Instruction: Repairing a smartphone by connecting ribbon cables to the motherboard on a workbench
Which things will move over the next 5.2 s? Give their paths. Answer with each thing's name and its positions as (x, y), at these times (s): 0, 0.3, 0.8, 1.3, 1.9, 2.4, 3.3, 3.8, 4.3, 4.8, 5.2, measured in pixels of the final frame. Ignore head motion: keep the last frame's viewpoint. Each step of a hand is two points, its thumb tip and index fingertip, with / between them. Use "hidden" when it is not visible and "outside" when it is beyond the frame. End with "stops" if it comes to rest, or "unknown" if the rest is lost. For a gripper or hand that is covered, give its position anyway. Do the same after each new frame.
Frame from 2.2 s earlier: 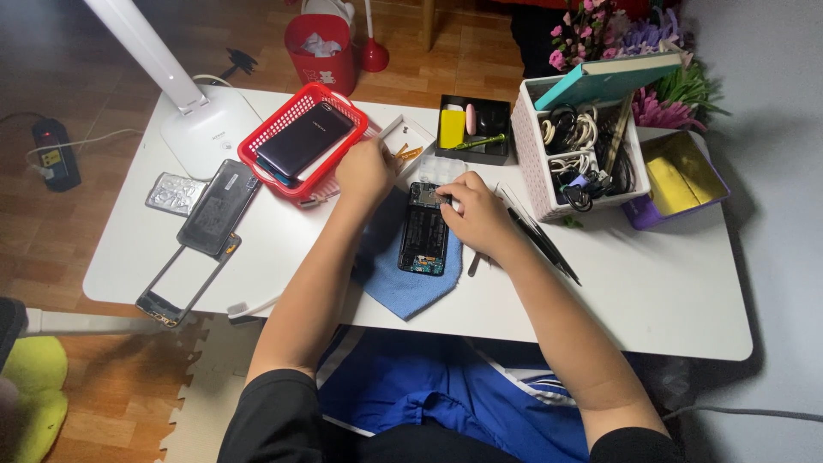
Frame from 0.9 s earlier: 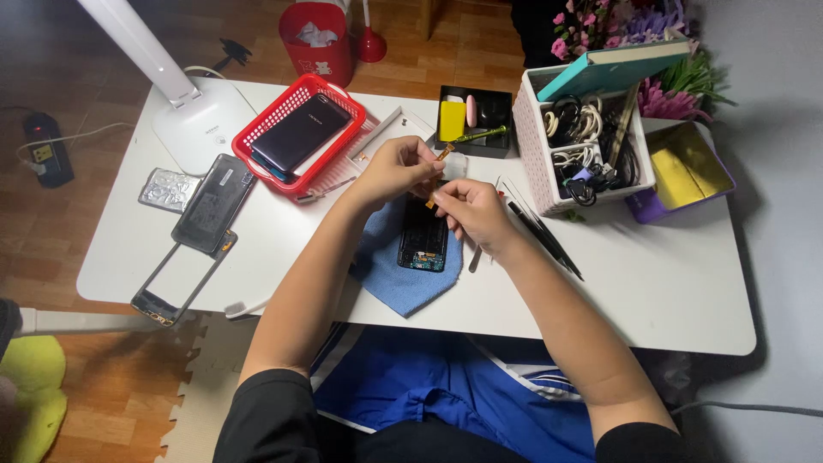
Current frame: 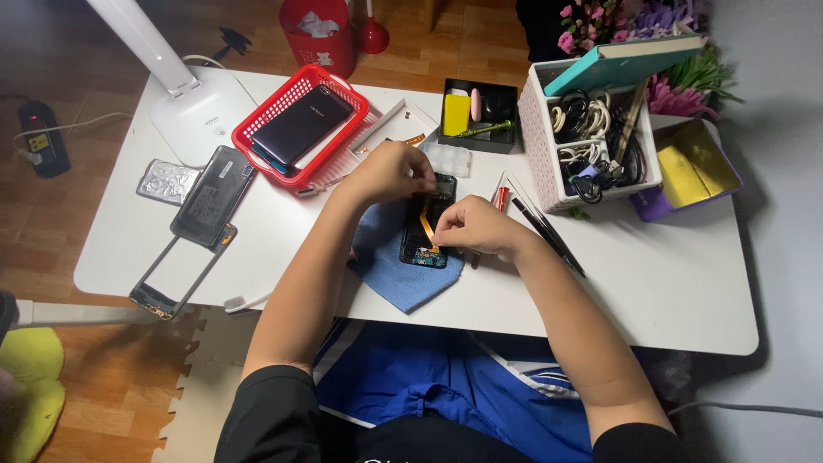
left hand: (432, 190)/(433, 181) (426, 185)/(427, 175) (425, 189)/(423, 179) (426, 192)/(417, 181) stops
right hand: (431, 246)/(436, 250) (433, 247)/(438, 253) (431, 241)/(437, 247) (431, 242)/(437, 249) (429, 244)/(434, 249) (429, 243)/(433, 248) (429, 244)/(435, 249) (430, 243)/(435, 248) (431, 243)/(433, 248) (442, 216)/(439, 220) (440, 208)/(432, 201)

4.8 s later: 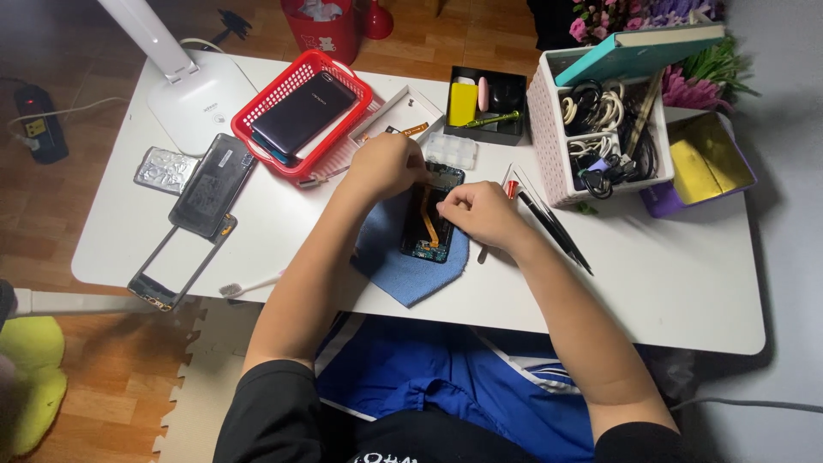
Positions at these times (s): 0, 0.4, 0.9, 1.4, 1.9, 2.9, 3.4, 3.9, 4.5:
left hand: (425, 175)/(418, 172) (420, 187)/(418, 177) (422, 187)/(419, 178) (422, 186)/(418, 178) (422, 186)/(419, 178) (424, 178)/(414, 176) (416, 172)/(412, 172) (415, 173)/(412, 174) (429, 200)/(406, 177)
right hand: (445, 210)/(442, 214) (442, 201)/(435, 194) (442, 201)/(433, 195) (442, 201)/(433, 194) (438, 202)/(433, 198) (443, 190)/(453, 191) (428, 184)/(447, 182) (434, 174)/(440, 178) (436, 173)/(447, 161)

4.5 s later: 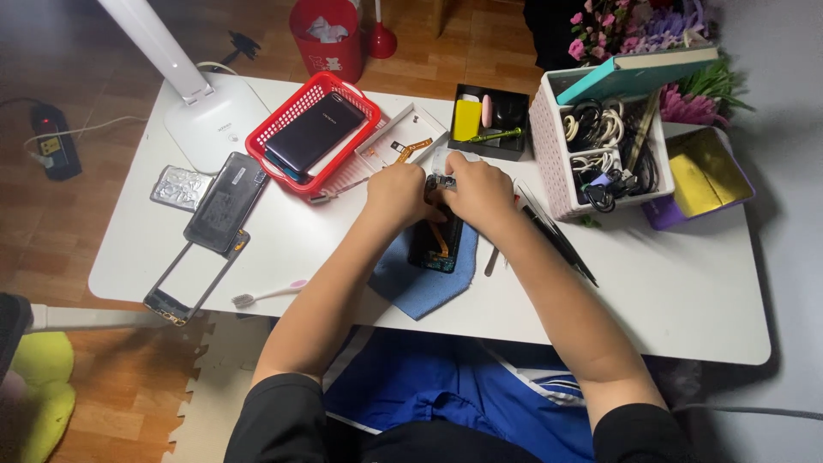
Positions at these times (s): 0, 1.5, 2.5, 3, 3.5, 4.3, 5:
opened black smartphone chassis: (438, 225) (436, 229) (457, 190) (471, 175) stops
orange ribbon cable: (436, 233) (431, 231) (450, 196) (454, 198) (454, 195) hidden hidden
left hand: (438, 216)/(415, 193) (441, 171)/(413, 192) (440, 148)/(435, 158) (464, 158)/(453, 177) (465, 158)/(449, 173) (463, 158)/(446, 174) (463, 162)/(452, 177)
right hand: (445, 189)/(455, 177) (480, 168)/(484, 171) (482, 160)/(488, 142) (496, 156)/(507, 138) (497, 159)/(510, 141) stops

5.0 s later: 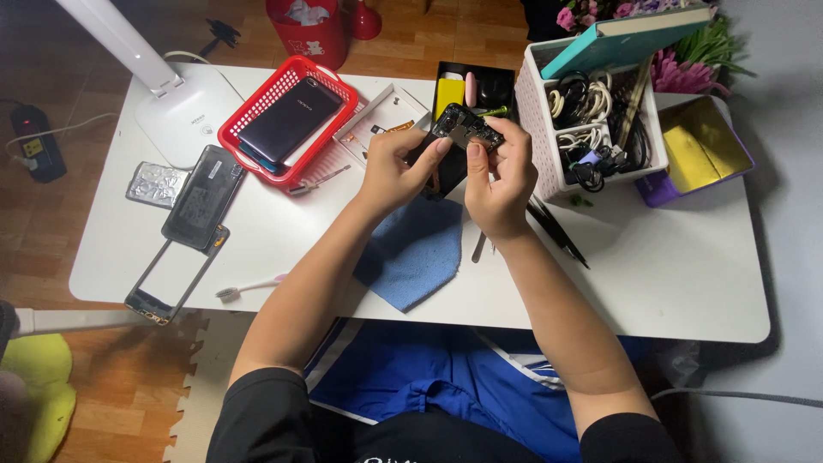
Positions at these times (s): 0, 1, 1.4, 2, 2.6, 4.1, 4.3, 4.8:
opened black smartphone chassis: (451, 153) (453, 167) (454, 165) (456, 164) (454, 159) (438, 138) (442, 122) (428, 115)
orange ribbon cable: hidden (439, 191) (437, 190) (444, 191) hidden (433, 129) (441, 114) (433, 109)
left hand: (442, 141)/(431, 158) (452, 146)/(427, 171) (447, 140)/(431, 169) (456, 155)/(436, 169) (454, 157)/(440, 168) (408, 107)/(391, 92) (418, 106)/(410, 95) (450, 148)/(429, 115)
right hand: (478, 142)/(490, 117) (465, 132)/(473, 114) (459, 135)/(475, 115) (460, 137)/(475, 118) (467, 137)/(481, 121) (471, 130)/(478, 122) (475, 124)/(485, 124) (457, 142)/(472, 145)

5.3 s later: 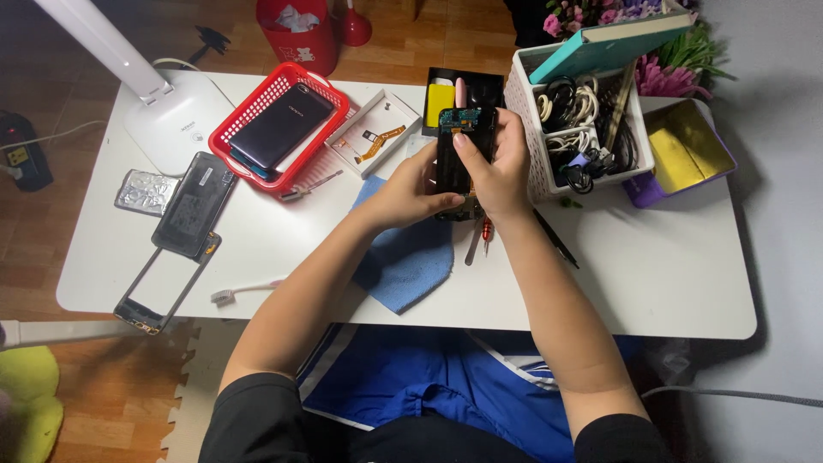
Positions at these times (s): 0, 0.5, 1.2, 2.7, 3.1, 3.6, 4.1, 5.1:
opened black smartphone chassis: (463, 163) (471, 167) (468, 168) (396, 167) (401, 141) (339, 116) (416, 158) (437, 150)
orange ribbon cable: (448, 159) (471, 206) (473, 182) (397, 179) (399, 155) (339, 128) (407, 160) (429, 152)
left hand: (464, 195)/(465, 148) (461, 199)/(467, 157) (459, 197)/(465, 160) (391, 109)/(366, 93) (379, 96)/(394, 108) (292, 86)/(316, 81) (370, 99)/(391, 120) (381, 147)/(373, 136)
right hand: (454, 134)/(479, 114) (465, 130)/(485, 123) (463, 129)/(480, 124) (425, 164)/(416, 167) (437, 153)/(427, 152) (434, 157)/(426, 149) (444, 151)/(434, 141) (466, 138)/(459, 132)

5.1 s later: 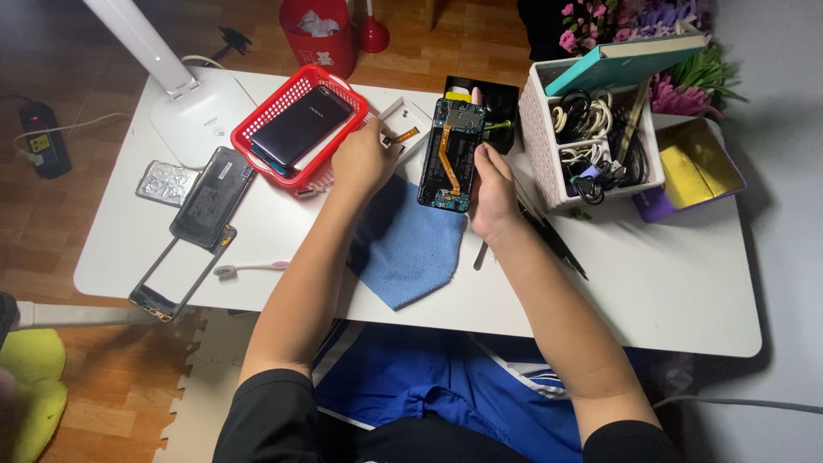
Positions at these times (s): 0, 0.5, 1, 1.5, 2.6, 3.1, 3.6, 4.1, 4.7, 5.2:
opened black smartphone chassis: (451, 156) (445, 161) (454, 148) (473, 148) (482, 148) (479, 147) (480, 147) (484, 149) (482, 163) (478, 160)
orange ribbon cable: (444, 157) (436, 162) (443, 171) (457, 178) (473, 143) (469, 144) (471, 142) (473, 146) (469, 161) (465, 158)
wider orange ribbon cable: (401, 138) (402, 145) (451, 136) (466, 148) (481, 150) (477, 148) (476, 148) (478, 153) (475, 180) (474, 168)
left hand: (396, 150)/(389, 139) (391, 151)/(388, 150) (442, 142)/(437, 145) (458, 157)/(453, 164) (468, 161)/(458, 169) (467, 163)/(456, 172) (468, 165)/(456, 174) (474, 169)/(462, 176) (482, 168)/(465, 163) (475, 164)/(452, 175)
right hand: (480, 144)/(473, 138) (472, 147)/(469, 140) (477, 147)/(474, 134) (486, 135)/(491, 135) (526, 136)/(521, 135) (509, 123)/(501, 144) (497, 122)/(499, 122) (489, 124)/(495, 125) (476, 122)/(484, 119) (473, 128)/(488, 116)

